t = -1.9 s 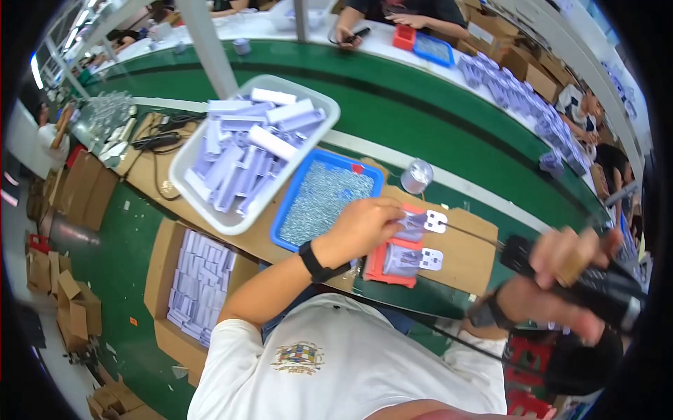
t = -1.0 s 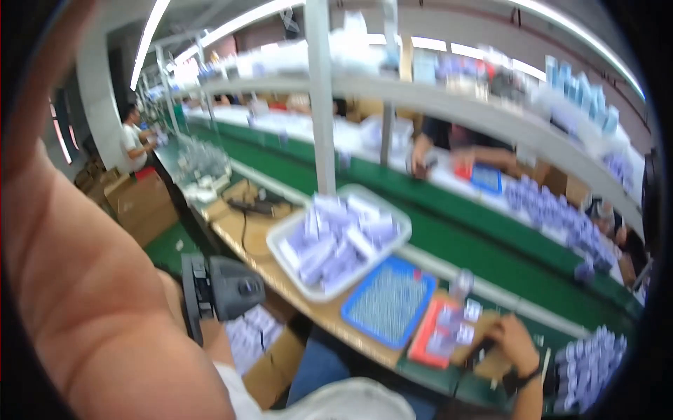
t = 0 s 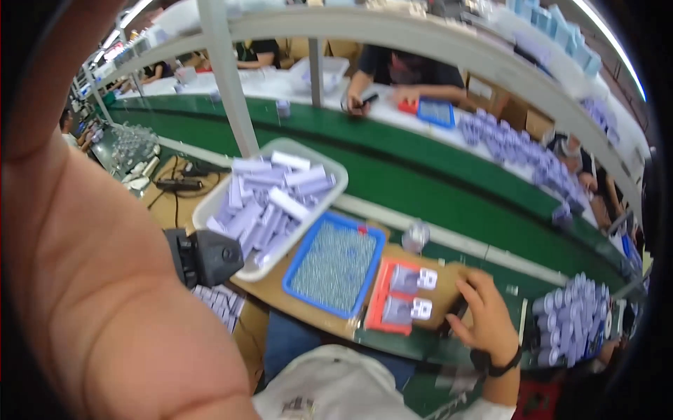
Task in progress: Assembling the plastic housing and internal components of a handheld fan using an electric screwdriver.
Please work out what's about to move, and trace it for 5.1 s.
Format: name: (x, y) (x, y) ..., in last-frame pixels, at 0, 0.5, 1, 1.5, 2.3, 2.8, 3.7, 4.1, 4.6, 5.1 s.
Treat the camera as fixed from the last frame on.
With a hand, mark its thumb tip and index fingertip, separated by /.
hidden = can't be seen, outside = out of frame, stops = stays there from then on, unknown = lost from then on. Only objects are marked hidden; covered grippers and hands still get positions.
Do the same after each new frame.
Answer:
black electric screwdriver: (454, 313) (466, 304) (466, 304) (466, 304) (472, 305) stops
pair of lavender handheld fans: (407, 295) (411, 295) (470, 197) (462, 194) (524, 229) stops
round lavender fan head: (415, 235) (415, 235) (415, 235) (415, 235) (415, 235) (415, 235) (415, 235) (415, 235) (423, 218) (405, 247)
lavender fan handle housing: hidden hidden hidden hidden hidden hidden (376, 233) (452, 260) (476, 290) (452, 306)
right hand: (452, 317)/(457, 289) (414, 331)/(421, 317) (480, 174)/(490, 177) (452, 222)/(459, 211) (473, 304)/(479, 278) (443, 262)/(427, 224) (436, 247)/(438, 221) (454, 257)/(460, 234) (468, 299)/(474, 281) (451, 319)/(449, 298)

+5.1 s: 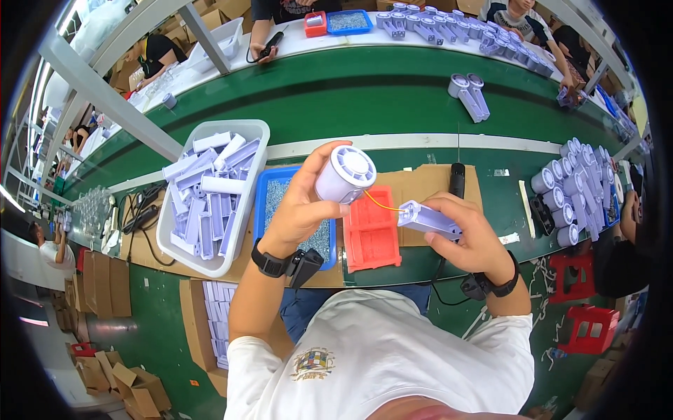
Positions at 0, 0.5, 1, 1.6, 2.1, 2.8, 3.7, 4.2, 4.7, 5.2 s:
black electric screwdriver: (456, 197) (456, 197) (456, 197) (456, 197) (456, 197) (456, 197) (456, 197) (453, 214) (476, 218) (598, 237)
round lavender fan head: (345, 174) (363, 195) (340, 204) (341, 215) (353, 244) (355, 238) (372, 208) stops
lavender fan handle housing: (429, 219) (416, 228) (394, 240) (381, 253) (375, 293) (367, 265) (377, 197) (384, 201) stops
left hand: (346, 209)/(345, 144) (374, 228)/(355, 157) (360, 229)/(327, 177) (372, 258)/(335, 201) (374, 292)/(368, 234) (381, 292)/(354, 217) (301, 256)/(297, 250) (304, 252)/(302, 245) (315, 244)/(315, 239) (342, 232)/(346, 225)
right hand: (433, 235)/(422, 212) (421, 243)/(414, 208) (393, 251)/(406, 219) (373, 255)/(400, 228) (381, 264)/(371, 223) (369, 261)/(370, 210) (389, 225)/(373, 191) (469, 222)/(448, 214) (479, 222)/(468, 213) (619, 319)/(629, 245)

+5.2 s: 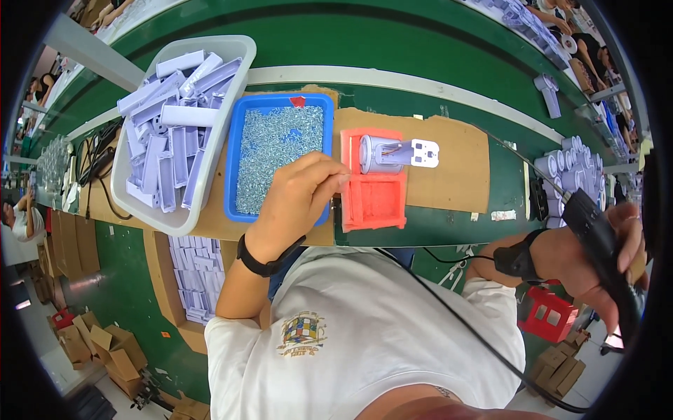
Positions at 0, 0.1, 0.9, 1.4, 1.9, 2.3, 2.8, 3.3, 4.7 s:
black electric screwdriver: (602, 252) (608, 251) (589, 224) (588, 203) (586, 201) (574, 190) (563, 185) (554, 180) (566, 191)
round lavender fan head: (377, 154) (377, 154) (377, 154) (377, 154) (377, 154) (387, 149) (392, 154) hidden (382, 150)
left hand: (339, 182)/(345, 173) (338, 184)/(344, 176) (376, 166)/(374, 156) (384, 165)/(384, 159) (386, 168)/(388, 160) (380, 172)/(386, 147) (378, 180)/(384, 149) unknown

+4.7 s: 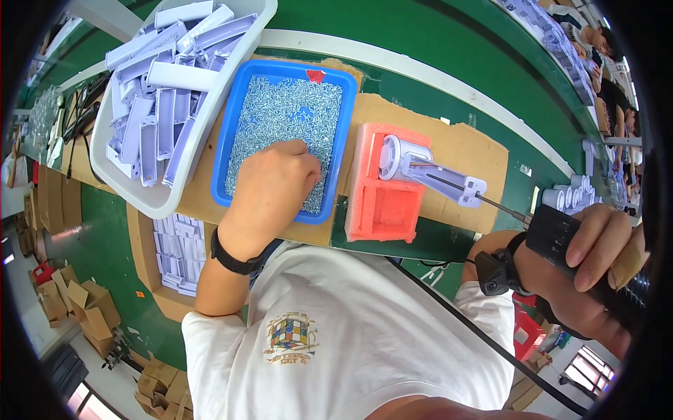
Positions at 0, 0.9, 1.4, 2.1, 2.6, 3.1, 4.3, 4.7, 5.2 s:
black electric screwdriver: (587, 260) (579, 238) (578, 240) (572, 250) (575, 254) (576, 249) (594, 281) (595, 268) (593, 254)
lavender fan handle housing: (446, 182) (446, 182) (446, 182) (443, 189) (442, 187) (442, 186) (465, 202) stops
left hand: (313, 176)/(307, 175) (390, 166)/(398, 158) (390, 176)/(395, 163) (387, 180)/(411, 160) (383, 181)/(406, 160) (384, 187)/(400, 160) (308, 169)/(304, 166) (311, 160)/(298, 159) (359, 147)/(360, 138)

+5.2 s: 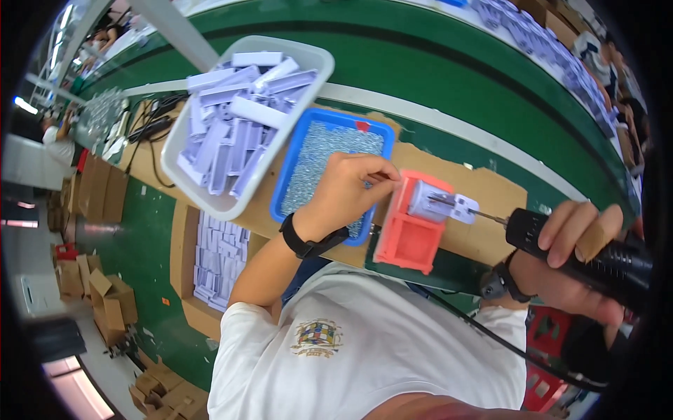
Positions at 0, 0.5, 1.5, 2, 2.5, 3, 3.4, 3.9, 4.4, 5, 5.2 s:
black electric screwdriver: (578, 254) (573, 261) (571, 267) (567, 271) (561, 259) (600, 294) (577, 317) (470, 228) (469, 228) (476, 227) (476, 227)
round lavender fan head: (428, 201) (428, 201) (431, 207) (431, 208) (430, 207) (431, 207) (429, 213) (430, 217) (432, 217) (456, 222) (508, 217)
lavender fan handle housing: (454, 206) (454, 206) (449, 209) (448, 210) (445, 209) (454, 215) (460, 223) (457, 219) (454, 217) (491, 227) (580, 260)
left hand: (395, 187)/(396, 180) (412, 198)/(414, 188) (416, 212)/(425, 189) (415, 223)/(424, 197) (415, 220)/(422, 200) (414, 219)/(420, 194) (413, 223)/(424, 187) (404, 223)/(415, 187) (404, 223)/(413, 188) (411, 224)/(421, 182) (398, 223)/(401, 174)
right hand: (588, 356)/(633, 218) (580, 367)/(636, 229) (590, 370)/(607, 261) (570, 383)/(589, 277) (569, 379)/(625, 219) unknown

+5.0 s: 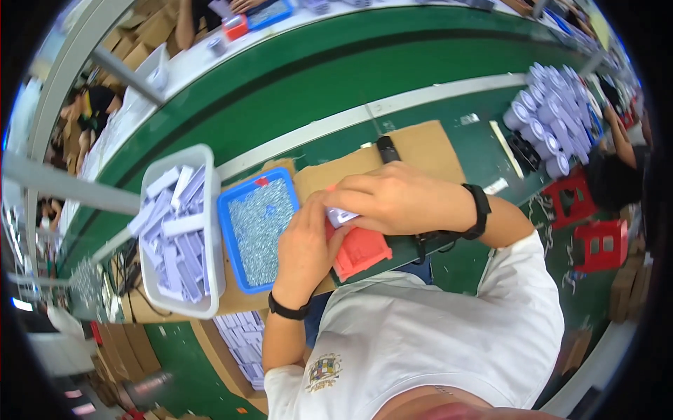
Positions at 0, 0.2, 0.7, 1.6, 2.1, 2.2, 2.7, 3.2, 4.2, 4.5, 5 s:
round lavender fan head: (340, 216) (357, 187) (501, 133) (480, 107) (510, 72) (512, 72) (514, 73) (511, 76) (495, 91) stops
lavender fan handle housing: (343, 208) (414, 177) (521, 166) (493, 106) hidden hidden hidden hidden (482, 101) stops
red two-slot plastic jig: (354, 237) (354, 237) (354, 237) (354, 237) (354, 237) (354, 237) (354, 237) (354, 237) (354, 237) (348, 229) (349, 184)
left hand: (346, 229)/(326, 193) (338, 235)/(311, 198) (339, 231)/(319, 195) (339, 249)/(321, 212) (327, 272)/(305, 240) (323, 279)/(302, 249) (310, 289)/(292, 267) (307, 291)/(292, 274) (322, 289)/(307, 269) (339, 284)/(323, 261) (319, 277)/(310, 272)
right hand: (356, 226)/(334, 201) (384, 207)/(390, 168) (507, 172)/(519, 177) (469, 113)/(486, 117) (478, 82)/(490, 83) (480, 84)/(490, 82) (486, 85)/(491, 76) (492, 79)/(504, 74) (423, 265)/(425, 204) (388, 264)/(380, 245) (349, 240)/(340, 224)

